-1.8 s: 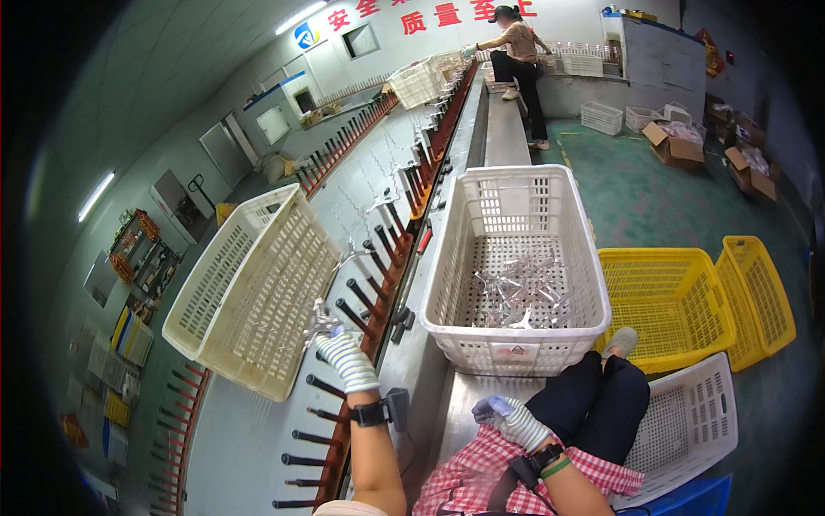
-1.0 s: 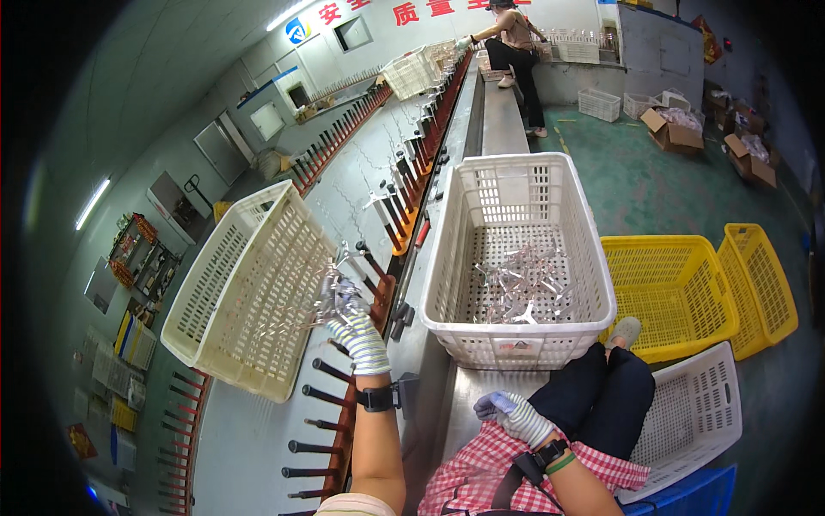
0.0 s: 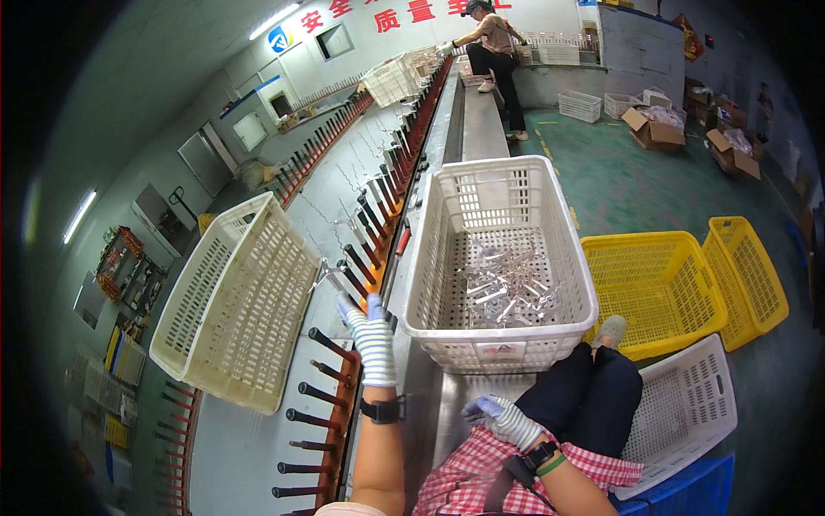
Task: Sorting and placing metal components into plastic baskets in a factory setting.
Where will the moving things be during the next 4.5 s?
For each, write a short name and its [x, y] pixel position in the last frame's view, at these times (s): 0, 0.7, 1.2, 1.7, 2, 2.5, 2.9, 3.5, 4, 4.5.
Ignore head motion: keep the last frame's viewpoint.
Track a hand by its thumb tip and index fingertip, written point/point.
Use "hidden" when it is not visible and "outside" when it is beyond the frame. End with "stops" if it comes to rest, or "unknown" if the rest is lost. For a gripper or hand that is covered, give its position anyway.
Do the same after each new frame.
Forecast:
bunch of silver metal components: [329, 276] [334, 293] [320, 282] [322, 285] [340, 268] [339, 244] hidden hidden hidden hidden
bunch of silver metal components: hidden hidden hidden hidden hidden hidden [330, 266] [311, 290] [324, 299] [341, 295]
left hand: [376, 293]/[343, 286] [341, 293]/[339, 289] [333, 283]/[330, 277] [328, 284]/[332, 270] [348, 264]/[350, 263] [353, 263]/[345, 248] [401, 280]/[374, 268] [326, 285]/[316, 274] [321, 297]/[321, 294] [348, 285]/[342, 277]

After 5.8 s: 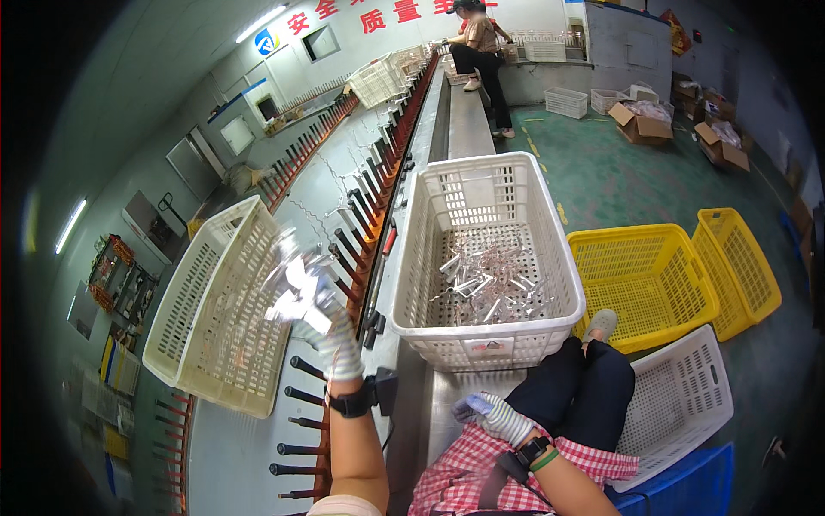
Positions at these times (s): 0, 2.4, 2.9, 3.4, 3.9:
bunch of silver metal components: hidden [304, 365] [304, 342] [324, 254] hidden
left hand: [329, 284]/[322, 273] [295, 363]/[286, 350] [318, 334]/[305, 333] [355, 263]/[350, 244] [328, 355]/[297, 359]

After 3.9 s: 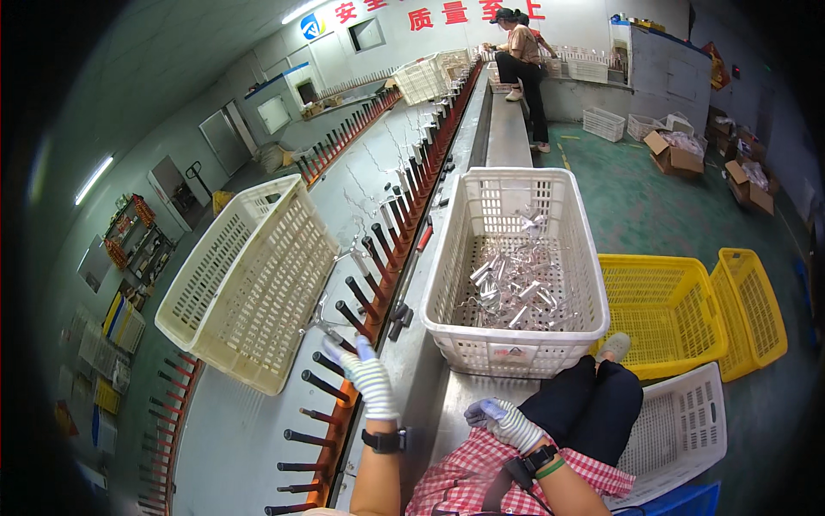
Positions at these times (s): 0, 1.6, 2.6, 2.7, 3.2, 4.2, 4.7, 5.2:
bunch of silver metal components: [322, 324] [335, 289] [513, 298] [533, 275] hidden hidden hidden hidden
bunch of silver metal components: hidden hidden hidden hidden [321, 338] [310, 336] [337, 320] [339, 315]
left hand: [359, 337]/[327, 337] [354, 288]/[342, 279] [518, 343]/[523, 318] [548, 317]/[537, 278] [347, 348]/[323, 345] [326, 322]/[315, 321] [346, 314]/[332, 309] [349, 310]/[339, 297]
right hand: [487, 406]/[472, 412] [489, 404]/[473, 411] [512, 327]/[523, 287] [542, 283]/[551, 256] [468, 283]/[473, 263] [490, 329]/[498, 326] [489, 331]/[498, 329] [482, 333]/[493, 328]

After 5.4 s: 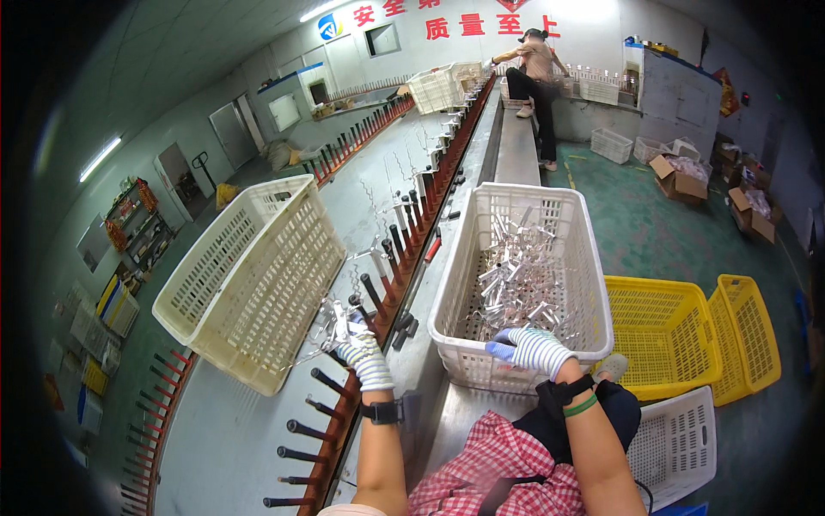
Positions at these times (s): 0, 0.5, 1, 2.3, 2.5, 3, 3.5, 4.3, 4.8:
bunch of silver metal components: [339, 324] [340, 311] [435, 224] hidden hidden hidden hidden hidden hidden
bunch of silver metal components: hidden hidden hidden [334, 327] [319, 333] [345, 314] [314, 359] [361, 302] [466, 219]
left hand: [345, 314]/[333, 306] [360, 307]/[345, 296] [443, 265]/[439, 268] [348, 327]/[332, 328] [334, 330]/[319, 319] [356, 316]/[345, 306] [324, 365]/[322, 350] [386, 314]/[383, 306] [462, 247]/[462, 218]

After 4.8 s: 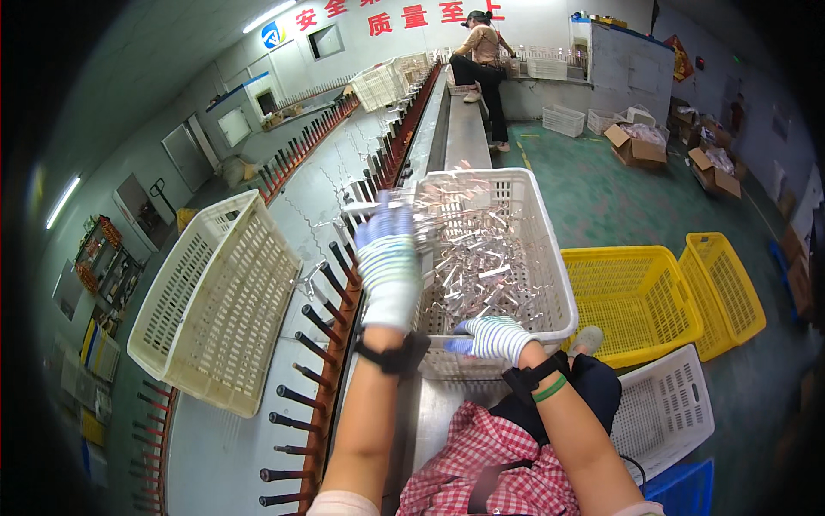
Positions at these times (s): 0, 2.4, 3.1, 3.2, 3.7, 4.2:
bunch of silver metal components: hidden [314, 326] [316, 298] [306, 298] [314, 257] hidden
left hand: [406, 241]/[402, 212] [318, 319]/[310, 311] [318, 305]/[307, 296] [319, 308]/[309, 295] [335, 275]/[316, 250] [433, 281]/[422, 247]

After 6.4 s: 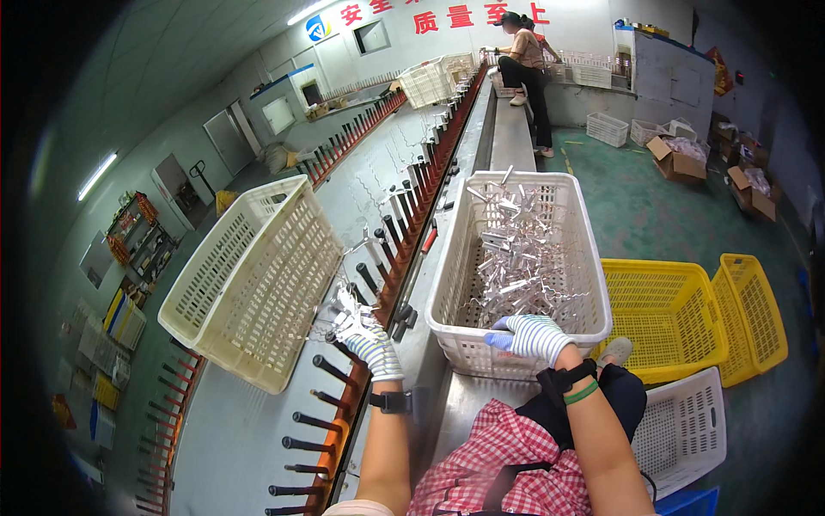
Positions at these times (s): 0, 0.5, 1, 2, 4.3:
bunch of silver metal components: [351, 313] [351, 307] [425, 192] hidden hidden
left hand: [356, 310]/[342, 295] [372, 310]/[354, 302] [432, 230]/[430, 204] [309, 356]/[299, 346] [324, 349]/[313, 332]
right hand: [491, 339]/[500, 328] [496, 340]/[506, 329] [489, 341]/[499, 331] [477, 275]/[488, 241] [369, 315]/[369, 295]

